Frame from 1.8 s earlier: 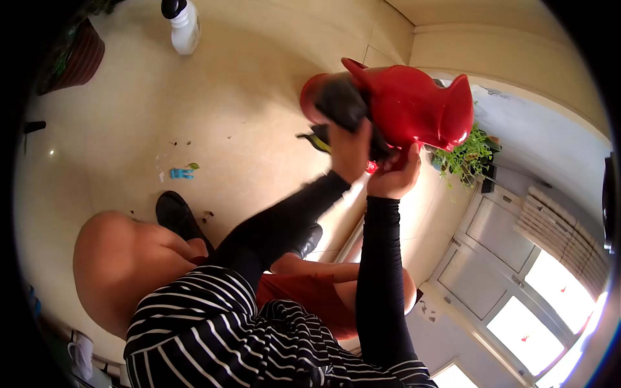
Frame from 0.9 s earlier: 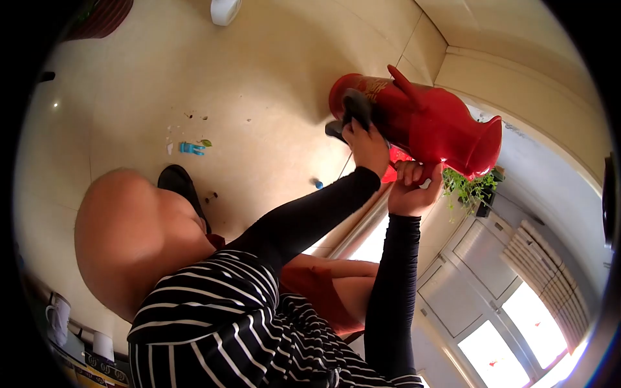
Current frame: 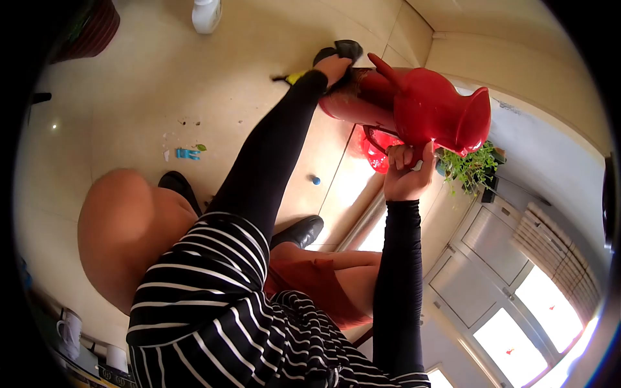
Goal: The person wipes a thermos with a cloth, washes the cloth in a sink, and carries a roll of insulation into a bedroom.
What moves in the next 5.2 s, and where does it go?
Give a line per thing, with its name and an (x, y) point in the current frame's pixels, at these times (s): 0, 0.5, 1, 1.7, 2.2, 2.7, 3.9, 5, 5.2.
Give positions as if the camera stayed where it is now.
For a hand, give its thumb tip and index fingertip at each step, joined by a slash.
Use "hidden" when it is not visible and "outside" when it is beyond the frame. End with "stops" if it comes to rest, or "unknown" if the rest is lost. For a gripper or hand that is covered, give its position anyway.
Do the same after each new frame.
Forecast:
red thermos: (406, 105) (405, 105) (410, 105) (410, 101) (407, 98) (407, 98) (407, 98) (418, 104) (411, 95)
gray and yellow cloth: (340, 52) (330, 122) (363, 126) (319, 120) (352, 168) (352, 192) (380, 195) (388, 125) (377, 117)
left hand: (351, 64)/(343, 62) (346, 114)/(351, 118) (375, 147)/(375, 137) (324, 125)/(316, 126) (329, 175)/(359, 134) (327, 187)/(336, 169) (377, 182)/(375, 169) (430, 166)/(421, 169) (434, 152)/(415, 160)
right hand: (432, 145)/(412, 161) (433, 143)/(416, 155) (432, 144)/(416, 154) (428, 145)/(410, 138) (379, 169)/(345, 165) (383, 199)/(375, 188) (395, 201)/(390, 186) (397, 131)/(384, 114) (385, 118)/(376, 104)

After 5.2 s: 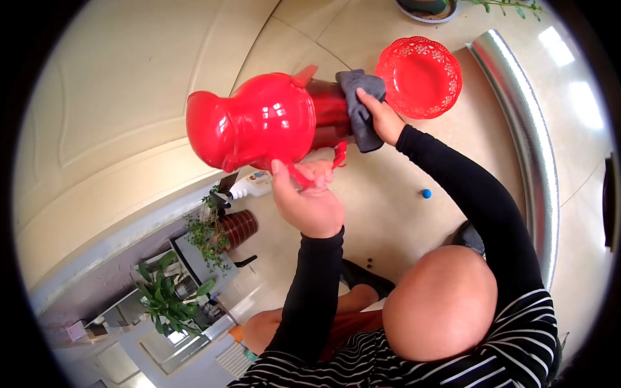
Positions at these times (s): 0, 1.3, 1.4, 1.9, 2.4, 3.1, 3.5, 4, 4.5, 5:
red thermos: (277, 118) (285, 142) (283, 143) (282, 150) (283, 146) (282, 144) (286, 147) (284, 148) (276, 145) (279, 157)
gray and yellow cloth: (361, 105) (360, 103) (355, 104) (352, 114) (374, 146) (374, 126) (359, 155) (354, 170) (372, 140) (361, 107)
left hand: (271, 167)/(302, 174) (272, 199)/(299, 214) (273, 201)/(301, 216) (272, 202)/(303, 216) (273, 203)/(303, 217) (272, 202)/(304, 217) (274, 201)/(306, 216) (273, 204)/(305, 218) (258, 199)/(285, 216) (243, 209)/(268, 227)
right hand: (359, 99)/(348, 99) (359, 111)/(353, 103) (355, 110)/(349, 105) (346, 134)/(340, 119) (368, 158)/(366, 145) (367, 131)/(367, 121) (349, 150)/(336, 153) (374, 133)/(347, 132) (375, 103)/(364, 117) (354, 119)/(353, 114)

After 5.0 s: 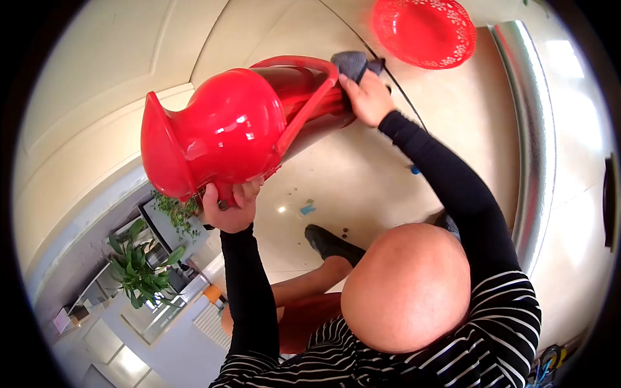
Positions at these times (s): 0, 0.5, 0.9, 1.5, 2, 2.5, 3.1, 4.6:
red thermos: (250, 118) (251, 123) (247, 122) (247, 116) (242, 114) (249, 103) (265, 92) (258, 106)
gray and yellow cloth: (353, 67) (279, 52) (370, 92) (408, 113) (378, 83) (278, 133) (271, 147) (265, 124)
left hand: (204, 184)/(234, 203) (206, 190)/(235, 206) (202, 189)/(231, 197) (221, 192)/(222, 187) (263, 163)/(285, 163) (254, 158)/(272, 163) (267, 156)/(289, 158) (243, 183)/(257, 191)
right hand: (344, 80)/(342, 73) (278, 72)/(280, 77) (370, 58)/(357, 66) (429, 77)/(400, 75) (376, 34)/(357, 35) (316, 156)/(276, 135) (305, 162)/(263, 157) (296, 132)/(273, 141)

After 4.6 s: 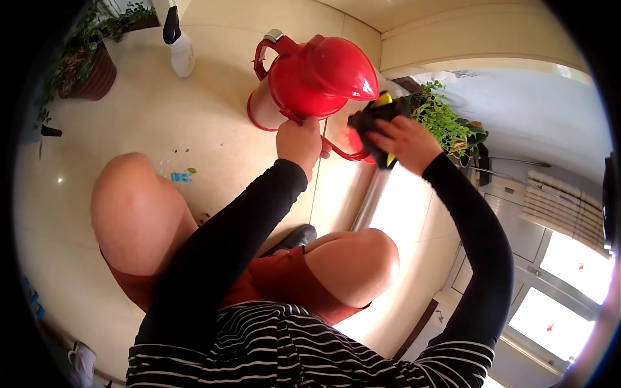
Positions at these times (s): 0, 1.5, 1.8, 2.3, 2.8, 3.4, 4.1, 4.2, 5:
gray and yellow cloth: (376, 124) (364, 117) (360, 125) (369, 136) (366, 134) (381, 132) (321, 165) (316, 157) (282, 169)
left hand: (314, 119)/(320, 132) (311, 119)/(314, 132) (308, 119)/(311, 131) (307, 116)/(312, 128) (309, 117)/(313, 128) (310, 119)/(316, 130) (305, 121)/(316, 128) (301, 118)/(317, 123) (279, 187)/(275, 165)
right hand: (392, 142)/(374, 131) (357, 92)/(368, 90) (354, 88)/(365, 90) (373, 117)/(369, 114) (373, 115)/(381, 112) (398, 151)/(386, 120) (329, 158)/(318, 140) (326, 155)/(313, 132) (300, 200)/(292, 158)

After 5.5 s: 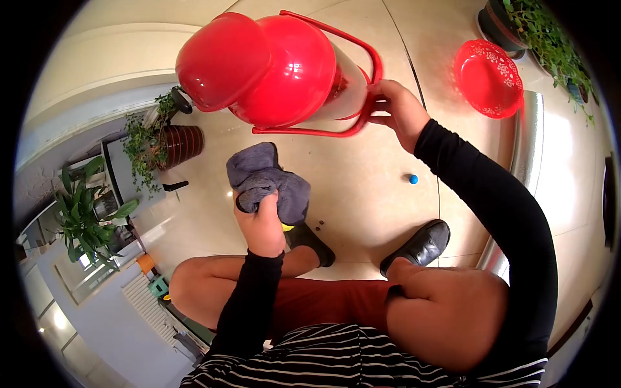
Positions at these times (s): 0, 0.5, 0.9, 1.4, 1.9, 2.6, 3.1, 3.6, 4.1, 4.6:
red thermos: (283, 72) (252, 76) (261, 74) (276, 73) (312, 65) (310, 56) (210, 113) (209, 101) (222, 91) (227, 83)
gray and yellow cloth: (269, 181) (304, 161) (321, 165) (144, 159) (225, 89) (171, 144) (165, 105) (208, 75) (185, 70) (172, 128)
left hand: (270, 192)/(261, 174) (296, 176)/(303, 134) (319, 194)/(323, 147) (152, 181)/(138, 135) (223, 154)/(241, 79) (166, 148)/(166, 125) (172, 120)/(161, 98) (215, 105)/(219, 87) (191, 95)/(189, 77) (174, 123)/(170, 113)
right hand: (376, 82)/(367, 90) (385, 49)/(380, 92) (391, 64)/(373, 83) (399, 79)/(394, 97) (386, 78)/(385, 93) (375, 80)/(374, 89) outside (231, 108)/(196, 29) (253, 112)/(214, 16) (252, 110)/(200, 23)

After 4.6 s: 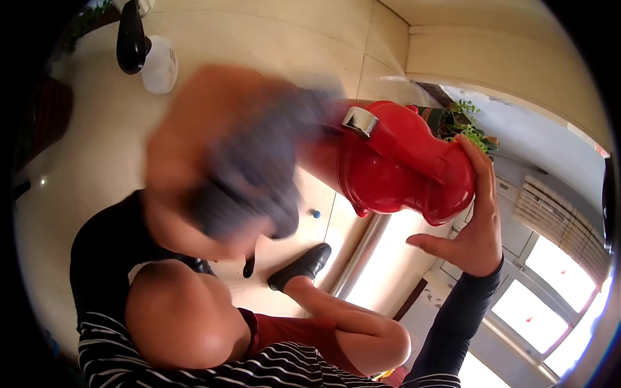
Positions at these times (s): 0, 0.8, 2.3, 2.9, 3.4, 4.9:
red thermos: (388, 160) (391, 172) (402, 169) (438, 185) (391, 169) (432, 191)
gray and yellow cloth: (257, 160) (355, 146) (352, 156) (423, 135) (469, 122) (437, 159)
left hand: (305, 168)/(318, 141) (347, 170)/(355, 153) (331, 177)/(350, 146) (401, 161)/(431, 134) (444, 133)/(434, 125) (439, 157)/(459, 150)
right hand: (417, 219)/(468, 136) (428, 194)/(458, 139) (430, 190)/(464, 132) (434, 187)/(467, 138) (431, 190)/(494, 146) (428, 197)/(502, 157)

